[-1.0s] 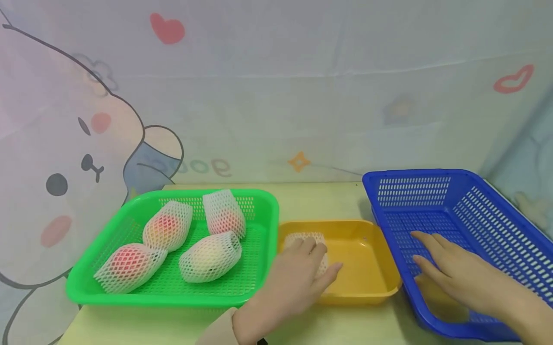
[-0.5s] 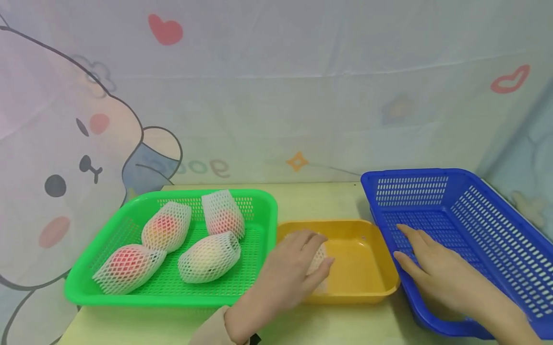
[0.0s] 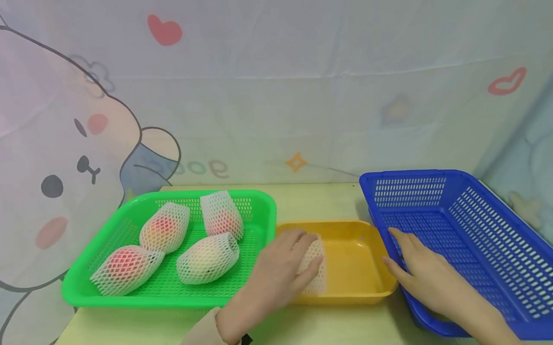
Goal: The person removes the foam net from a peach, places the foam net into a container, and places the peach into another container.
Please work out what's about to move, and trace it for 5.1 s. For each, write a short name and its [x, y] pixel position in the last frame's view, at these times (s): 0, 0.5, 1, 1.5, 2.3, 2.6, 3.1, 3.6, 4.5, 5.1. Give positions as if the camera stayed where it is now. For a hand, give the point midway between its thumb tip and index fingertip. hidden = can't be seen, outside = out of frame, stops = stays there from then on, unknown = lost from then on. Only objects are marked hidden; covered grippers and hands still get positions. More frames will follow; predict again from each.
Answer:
left hand: [314, 243] [302, 242] [294, 240] [281, 236] [266, 237] [263, 237] [253, 237] [243, 239] [225, 247] [221, 249]

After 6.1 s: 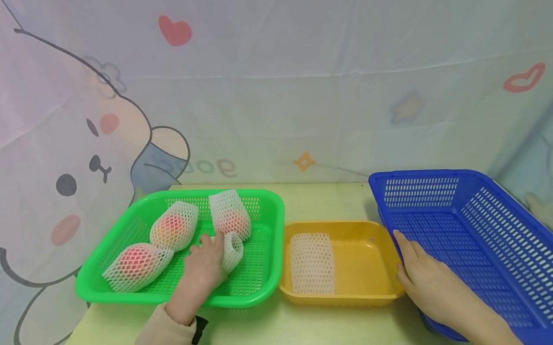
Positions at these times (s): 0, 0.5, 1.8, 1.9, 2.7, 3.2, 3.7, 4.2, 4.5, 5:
pale yellow-pink peach: [215, 255] [217, 255] [223, 250] [224, 250] [232, 244] [238, 239] [244, 233] [249, 231] [255, 234] [266, 239]
white foam net sleeve: [222, 253] [224, 253] [230, 249] [230, 248] [237, 243] [243, 238] [248, 232] [254, 230] [260, 234] [270, 239]
left hand: [223, 250] [223, 250] [231, 247] [232, 246] [235, 241] [241, 236] [242, 228] [247, 228] [253, 230] [264, 235]

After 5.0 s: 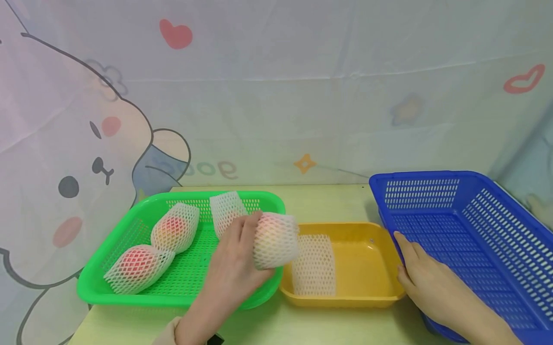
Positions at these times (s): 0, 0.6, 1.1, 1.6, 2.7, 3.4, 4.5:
pale yellow-pink peach: [267, 241] [284, 252] [297, 263] [312, 280] [326, 297] [334, 301] [337, 304]
white foam net sleeve: [271, 241] [289, 252] [302, 264] [318, 281] [331, 298] [336, 302] [339, 305]
left hand: [265, 236] [281, 247] [294, 258] [307, 272] [319, 289] [330, 295] [334, 301]
right hand: [387, 245] [381, 246] [370, 252] [360, 265] [345, 286] [335, 299] [336, 305]

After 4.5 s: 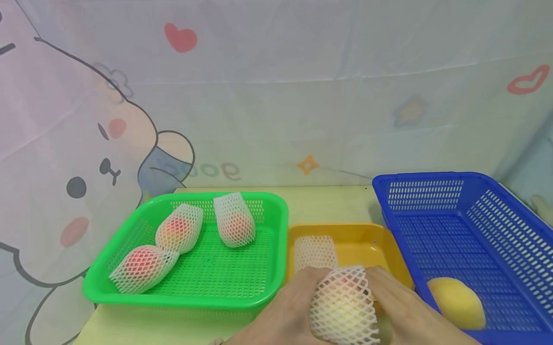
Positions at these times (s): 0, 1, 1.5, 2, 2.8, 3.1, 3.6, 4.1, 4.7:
pale yellow-pink peach: [341, 305] [352, 298] [360, 293] [364, 293] [370, 290] [373, 290] [379, 288] [385, 285] [392, 282]
white foam net sleeve: [343, 306] [348, 298] [354, 294] [357, 293] [358, 290] [358, 290] [359, 287] [359, 285] [358, 282]
left hand: [339, 302] [334, 296] [327, 283] [324, 282] [318, 281] [317, 278] stops
right hand: [340, 306] [349, 295] [356, 284] [358, 285] [368, 286] [371, 285] [374, 282] [377, 279] [379, 278]

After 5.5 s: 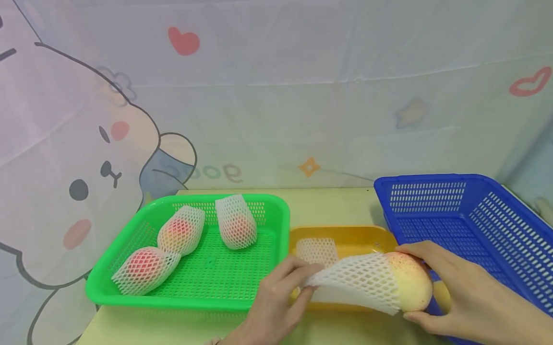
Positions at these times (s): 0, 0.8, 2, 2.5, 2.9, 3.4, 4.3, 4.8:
pale yellow-pink peach: [403, 282] [413, 278] [427, 271] [434, 269] [438, 266] [447, 262] [473, 259] [479, 264]
white foam net sleeve: [358, 282] [356, 281] [343, 265] [331, 255] [331, 253] [339, 250] [352, 246] [352, 243]
left hand: [316, 270] [311, 276] [316, 276] [320, 264] [332, 258] [345, 257] [362, 259] [365, 254]
right hand: [388, 281] [399, 276] [415, 271] [421, 268] [426, 263] [435, 262] [460, 258] [465, 258]

